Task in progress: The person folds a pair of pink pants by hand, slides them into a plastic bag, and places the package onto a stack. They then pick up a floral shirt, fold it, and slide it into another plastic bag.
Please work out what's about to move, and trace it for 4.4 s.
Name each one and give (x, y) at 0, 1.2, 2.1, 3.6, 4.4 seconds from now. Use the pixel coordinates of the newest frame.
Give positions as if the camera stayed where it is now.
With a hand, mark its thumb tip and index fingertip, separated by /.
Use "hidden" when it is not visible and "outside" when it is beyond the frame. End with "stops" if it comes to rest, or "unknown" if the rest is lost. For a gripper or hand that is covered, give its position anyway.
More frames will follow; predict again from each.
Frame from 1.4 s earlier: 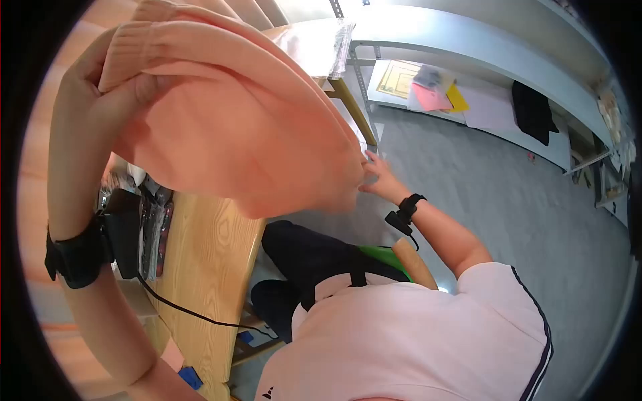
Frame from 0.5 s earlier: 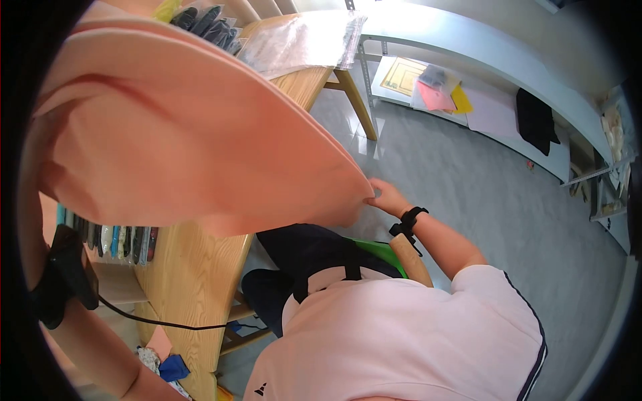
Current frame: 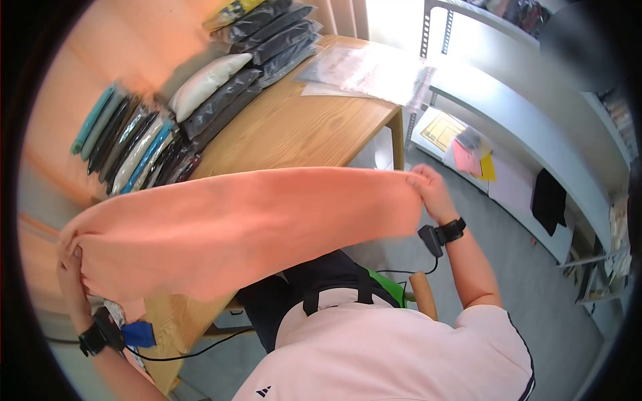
pink pants: (246, 226) (206, 250) (193, 256) (207, 259) (203, 264)
left hand: (75, 246)/(76, 234) (154, 303)/(143, 296) (203, 296)/(198, 289) (192, 294)/(194, 295) (211, 306)/(202, 293)
right hand: (410, 179)/(408, 178) (309, 132)/(315, 119) (232, 269)/(217, 256) (222, 265)/(230, 256) (222, 260)/(231, 254)

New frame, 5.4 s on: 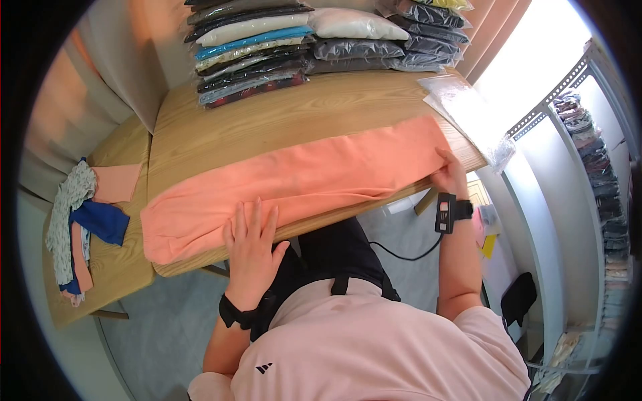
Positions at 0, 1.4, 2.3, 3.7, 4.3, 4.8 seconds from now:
pink pants: (299, 183) (244, 194) (248, 198) (297, 176) (302, 173) (309, 172)
left hand: (282, 244)/(273, 209) (282, 248)/(267, 214) (147, 237)/(148, 238) (264, 217)/(251, 185) (265, 219)/(281, 187) (294, 227)/(308, 200)
right hand: (436, 148)/(430, 140) (307, 210)/(289, 190) (273, 230)/(262, 205) (344, 166)/(363, 161) (352, 165)/(361, 153) (364, 181)/(354, 152)

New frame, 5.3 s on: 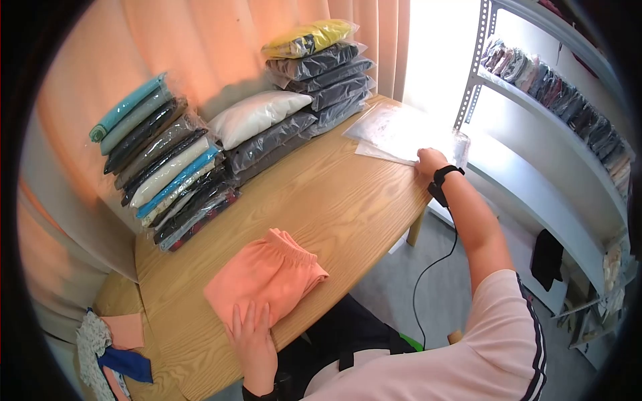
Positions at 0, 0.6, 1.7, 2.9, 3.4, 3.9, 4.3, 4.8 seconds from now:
pink pants: (266, 279) (266, 279) (266, 279) (262, 282) (277, 264) (292, 241) (287, 230) (260, 325)
clear plastic bag: (406, 130) (406, 135) (394, 145) (253, 335) (214, 338) (189, 337) (196, 336) (201, 339)
left hand: (265, 330)/(264, 307) (266, 328)/(265, 305) (269, 328)/(265, 306) (195, 362)/(181, 346) (183, 380)/(158, 366) (207, 376)/(186, 359) (225, 375)/(206, 356) (212, 366)/(191, 351)
right hand: (420, 163)/(421, 161) (417, 157)/(420, 158) (402, 128)/(396, 134) (296, 239)/(303, 231) (302, 239)/(299, 235) (331, 222)/(331, 229) (316, 204)/(307, 204) (273, 269)/(257, 275)

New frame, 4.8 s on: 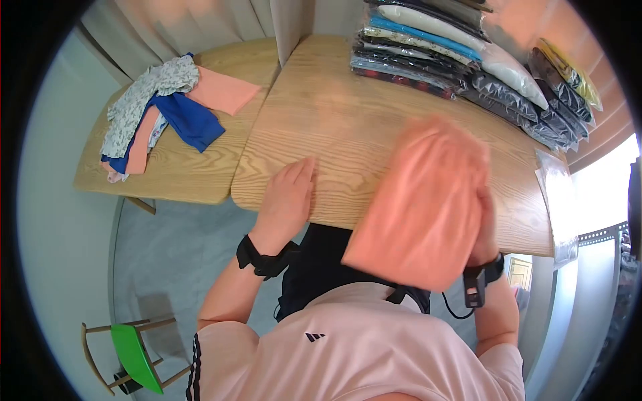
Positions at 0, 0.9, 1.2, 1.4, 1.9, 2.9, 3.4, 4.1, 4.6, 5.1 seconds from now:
pink pants: (423, 206) (357, 221) (346, 167) (344, 162) (310, 145) (272, 89) (261, 97) (278, 96) (275, 105) (344, 149)
clear plastic bag: (341, 160) (333, 141) (330, 152) (330, 154) (312, 157) (288, 129) (285, 151) (291, 144) (286, 154) (347, 147)
left hand: (313, 191)/(310, 160) (297, 184)/(298, 148) (290, 197)/(301, 162) (293, 202)/(308, 168) (302, 225)/(316, 197) (349, 240)/(339, 203) (286, 272)/(281, 268) (241, 166)/(239, 184) (217, 183)/(213, 196) (157, 97)/(152, 124)
right hand: (488, 183)/(459, 171) (372, 165)/(355, 177) (375, 133)/(358, 142) (375, 127)/(361, 130) (359, 141)/(347, 141) (299, 89)/(295, 84) (402, 149)/(391, 157) (359, 122)/(369, 139) (369, 137)/(377, 145) (520, 97)/(525, 110)

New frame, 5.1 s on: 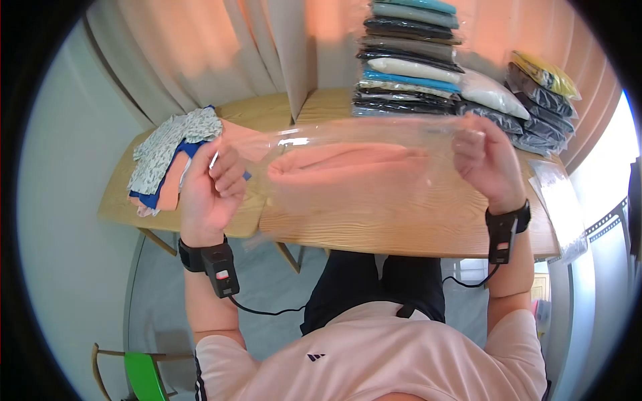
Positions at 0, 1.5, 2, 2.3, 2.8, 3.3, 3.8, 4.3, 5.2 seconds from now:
pink pants: (347, 175) (409, 193) (406, 199) (404, 201) (405, 200) (404, 203) (409, 197) (406, 200) (405, 208)
clear plastic bag: (347, 170) (406, 230) (410, 211) (409, 206) (408, 194) (413, 204) (421, 200) (417, 203) (414, 208)
left hand: (215, 140)/(213, 158) (342, 245)/(353, 235) (341, 191)/(341, 219) (339, 191)/(338, 217) (339, 189)/(339, 218) (333, 209)/(336, 225) stops
right hand: (472, 115)/(475, 124) (456, 250)/(451, 238) (467, 210)/(461, 230) (467, 209)/(462, 231) (465, 187)/(462, 195) (477, 222)/(468, 229) (486, 239)/(487, 232) (469, 250)/(467, 248) (479, 227)/(472, 228)

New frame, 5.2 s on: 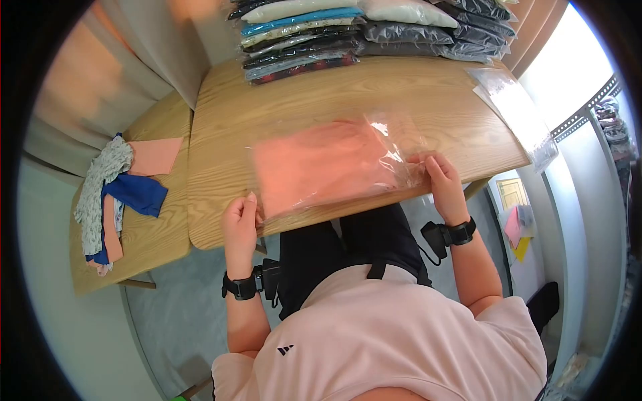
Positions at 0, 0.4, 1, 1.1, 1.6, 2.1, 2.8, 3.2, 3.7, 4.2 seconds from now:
pink pants: (323, 165) (327, 165) (332, 166) (331, 166) (324, 166) (304, 166) stops
clear plastic bag: (334, 162) (340, 162) (338, 164) (336, 165) (332, 164) (313, 160) (307, 161) stops
left hand: (251, 195)/(257, 213) (247, 195)/(253, 212) (253, 196)/(259, 214) (253, 197)/(259, 215) (252, 197)/(257, 215) (224, 207)/(222, 215) (317, 195)/(304, 151) (317, 194)/(305, 152) (286, 190)/(284, 154) unknown
right hand: (425, 159)/(416, 162) (419, 177)/(415, 175) (422, 165)/(418, 174) (426, 161)/(418, 173) (409, 148)/(408, 163) (326, 179)/(322, 156) (325, 181)/(315, 149) (326, 181)/(315, 150) (339, 170)/(329, 143) (340, 169)/(329, 146)

